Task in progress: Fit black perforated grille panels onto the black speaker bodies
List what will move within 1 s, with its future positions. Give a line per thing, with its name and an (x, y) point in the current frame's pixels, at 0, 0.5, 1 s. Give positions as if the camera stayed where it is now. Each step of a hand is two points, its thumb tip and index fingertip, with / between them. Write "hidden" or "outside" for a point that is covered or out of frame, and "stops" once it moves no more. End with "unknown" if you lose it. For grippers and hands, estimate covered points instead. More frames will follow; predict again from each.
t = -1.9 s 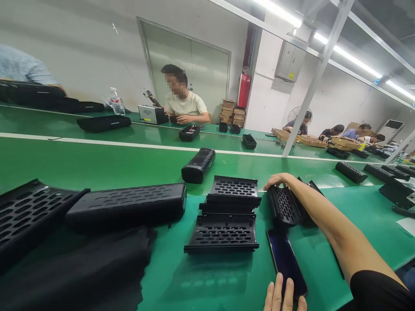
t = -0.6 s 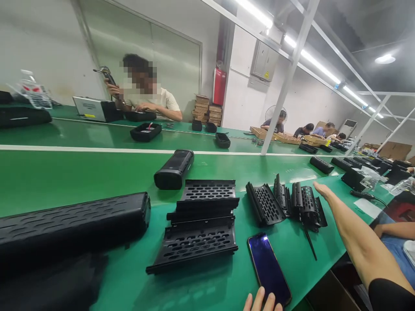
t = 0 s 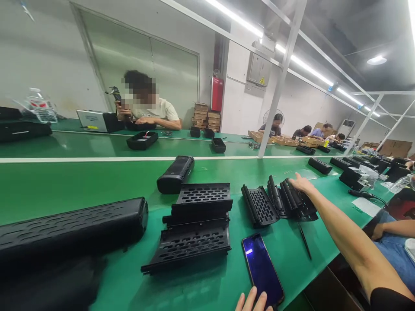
right hand: (290, 180)/(294, 178) (301, 195)/(301, 198) (297, 197)/(297, 199)

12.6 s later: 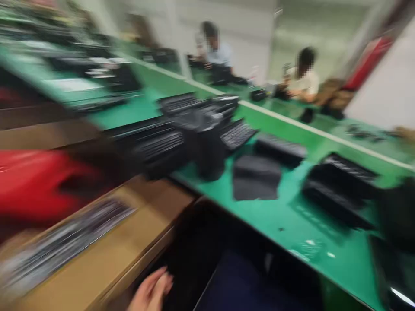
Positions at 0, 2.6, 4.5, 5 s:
long black perforated grille panel: hidden hidden (141, 297) (152, 293)

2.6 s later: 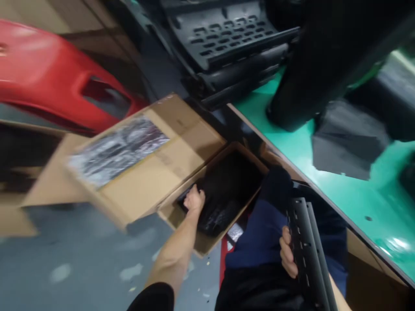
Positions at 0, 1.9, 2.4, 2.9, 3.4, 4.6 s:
curved black perforated grille panel: (310, 255) hidden hidden (293, 250) (308, 261) (340, 286)
long black perforated grille panel: hidden (196, 216) (215, 228) (236, 242) (264, 242) (303, 296)
left hand: (203, 189)/(198, 186) (204, 202)/(212, 203) (219, 207)/(234, 206) (248, 219)/(255, 220) (275, 225)/(283, 222) (323, 278)/(327, 298)

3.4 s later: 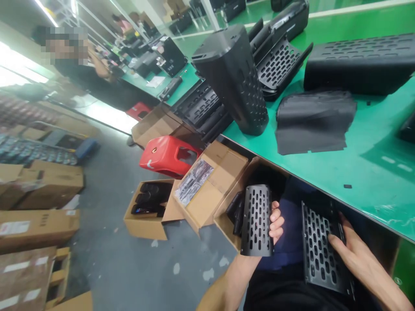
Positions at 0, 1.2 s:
long black perforated grille panel: (257, 220) (273, 251)
left hand: (265, 206)/(276, 205) (297, 242)/(304, 260)
right hand: (329, 231)/(333, 211) (310, 229)/(308, 201)

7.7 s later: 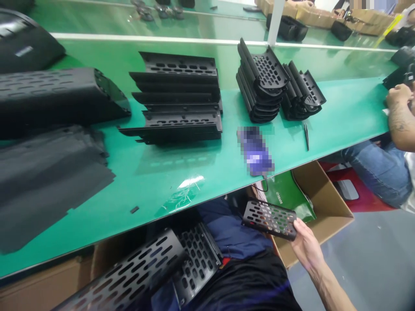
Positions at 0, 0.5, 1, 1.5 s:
long black perforated grille panel: hidden hidden outside (202, 244)
black perforated grille panel: (270, 219) (285, 210) hidden hidden
right hand: (294, 220)/(290, 217) (296, 211)/(294, 213) (276, 205)/(277, 209) (214, 265)/(205, 247)

